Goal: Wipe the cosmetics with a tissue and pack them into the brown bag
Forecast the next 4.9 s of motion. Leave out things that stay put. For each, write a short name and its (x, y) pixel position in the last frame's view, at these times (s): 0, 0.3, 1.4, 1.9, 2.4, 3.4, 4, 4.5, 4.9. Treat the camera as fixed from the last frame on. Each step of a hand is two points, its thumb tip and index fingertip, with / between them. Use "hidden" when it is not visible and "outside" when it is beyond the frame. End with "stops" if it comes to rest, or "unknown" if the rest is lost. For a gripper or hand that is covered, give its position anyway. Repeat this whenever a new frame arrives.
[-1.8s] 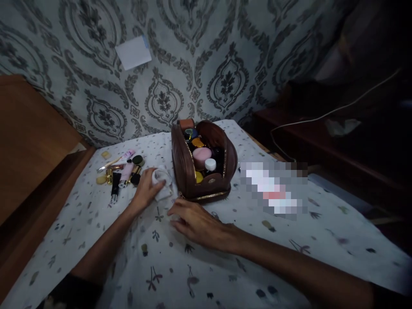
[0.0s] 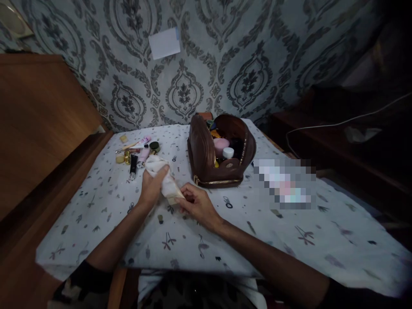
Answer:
white tissue: (161, 173) (154, 176) (164, 196) (172, 204) (189, 182) (222, 137) (219, 135) (204, 135) (192, 142)
gold tube with white cap: (171, 191) (167, 184) (175, 186) (185, 175) (234, 142) (217, 104) (212, 109) hidden hidden
left hand: (169, 166)/(164, 163) (153, 156)/(169, 162) (168, 175)/(167, 175) (175, 186)/(171, 192) unknown
right hand: (174, 199)/(180, 199) (176, 192)/(177, 195) (179, 194)/(176, 188) (195, 185)/(178, 181) (247, 147)/(225, 143) (217, 101)/(218, 106) (210, 109)/(214, 110) (206, 122)/(205, 124) (208, 117)/(207, 117)

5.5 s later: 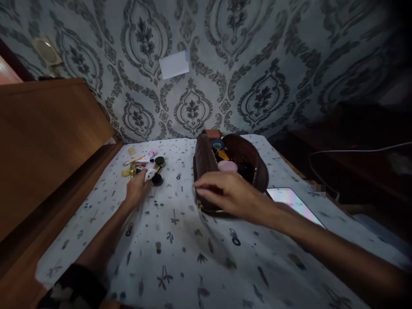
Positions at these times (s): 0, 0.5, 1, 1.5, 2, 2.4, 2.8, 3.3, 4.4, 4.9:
white tissue: (149, 175) (146, 169) (151, 176) (158, 187) (174, 203) (184, 210) (173, 198) (189, 240) (177, 215) (177, 211)
pink tube with silver cap: hidden hidden (177, 196) (169, 227) (187, 225) (194, 227) (188, 224) (185, 204) hidden (173, 224)
right hand: (198, 189)/(193, 191) (157, 219)/(157, 220) (172, 200)/(156, 203) (149, 238)/(152, 221) (180, 200)/(172, 207) (188, 195)/(179, 198) (184, 198)/(170, 205) (185, 197)/(174, 205) unknown

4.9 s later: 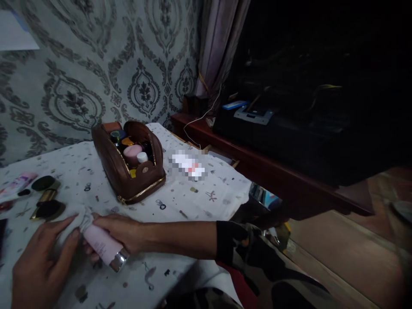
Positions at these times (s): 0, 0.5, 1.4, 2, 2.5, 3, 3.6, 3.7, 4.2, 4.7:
white tissue: (85, 223) (86, 221) (86, 222) (120, 247) (95, 220) (89, 228) (106, 249) (99, 241) (69, 234) (45, 233)
pink tube with silver cap: (104, 245) (108, 241) (113, 233) (100, 220) (111, 234) (114, 240) (95, 224) (93, 234) (81, 253) (62, 281)
right hand: (88, 212)/(83, 233) (92, 213)/(83, 231) (93, 210)/(88, 210) (100, 205)/(84, 220) (93, 204)/(79, 210) (89, 211)/(76, 218) (93, 208)/(78, 220) (88, 212)/(79, 215) (79, 220)/(76, 215) (46, 299)/(55, 281)

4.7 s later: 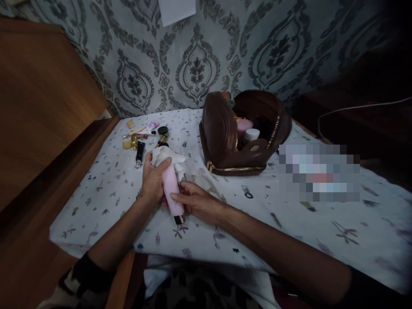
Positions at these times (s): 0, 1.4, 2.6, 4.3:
white tissue: (170, 160) (153, 159) (171, 165) (186, 191)
pink tube with silver cap: (173, 192) (177, 174) (180, 170) (170, 200)
left hand: (173, 156)/(160, 150) (144, 148)/(162, 148) (174, 162)/(181, 163) (185, 173)/(184, 177)
right hand: (170, 195)/(168, 189) (178, 174)/(174, 176) (179, 176)/(183, 159) (183, 173)/(184, 176)

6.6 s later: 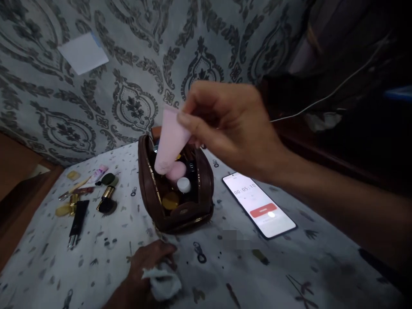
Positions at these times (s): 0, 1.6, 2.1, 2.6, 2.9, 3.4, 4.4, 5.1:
white tissue: (163, 282) (168, 267) (168, 266) (166, 257) (162, 250) (160, 251) (163, 253) (161, 250)
pink tube with silver cap: (171, 140) (164, 165) (163, 167) (163, 163) (162, 159) stops
left hand: (168, 267)/(175, 253) (172, 252)/(175, 255) (175, 257)/(176, 254) (167, 257)/(176, 254) (164, 253)/(170, 255) (167, 255)/(166, 263) (167, 260)/(173, 263) (163, 260)/(163, 265)
right hand: (181, 115)/(186, 128) (168, 156)/(164, 162) (169, 155)/(166, 162) (175, 151)/(161, 161) (171, 182)/(155, 191) (149, 140)/(148, 133) (148, 141)/(150, 140) (154, 135)/(148, 132)

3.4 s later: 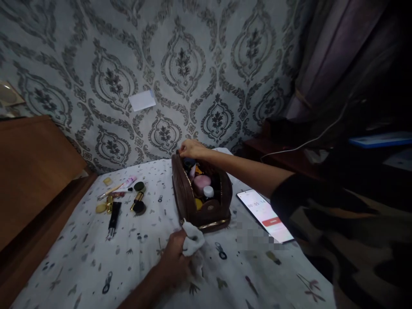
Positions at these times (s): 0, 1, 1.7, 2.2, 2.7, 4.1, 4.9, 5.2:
white tissue: (192, 239) (194, 244) (193, 240) (155, 214) (100, 190) (109, 231) (154, 238) (139, 234)
black tube with silver cap: (114, 218) (114, 218) (114, 218) (114, 218) (114, 218) (118, 210) (150, 215) (145, 262)
left hand: (200, 242)/(197, 251) (197, 249)/(202, 253) (195, 247)/(194, 252) (158, 211)/(162, 211) (102, 190)/(103, 187) (114, 225)/(113, 221) (159, 243)/(158, 218) (144, 227)/(143, 218)
right hand: (182, 157)/(181, 152) (180, 158)/(181, 158) (189, 154)/(184, 152) (161, 224)/(153, 224) (145, 249)/(141, 250) (147, 251)/(140, 253) (147, 244)/(148, 235) (141, 262)/(137, 252)

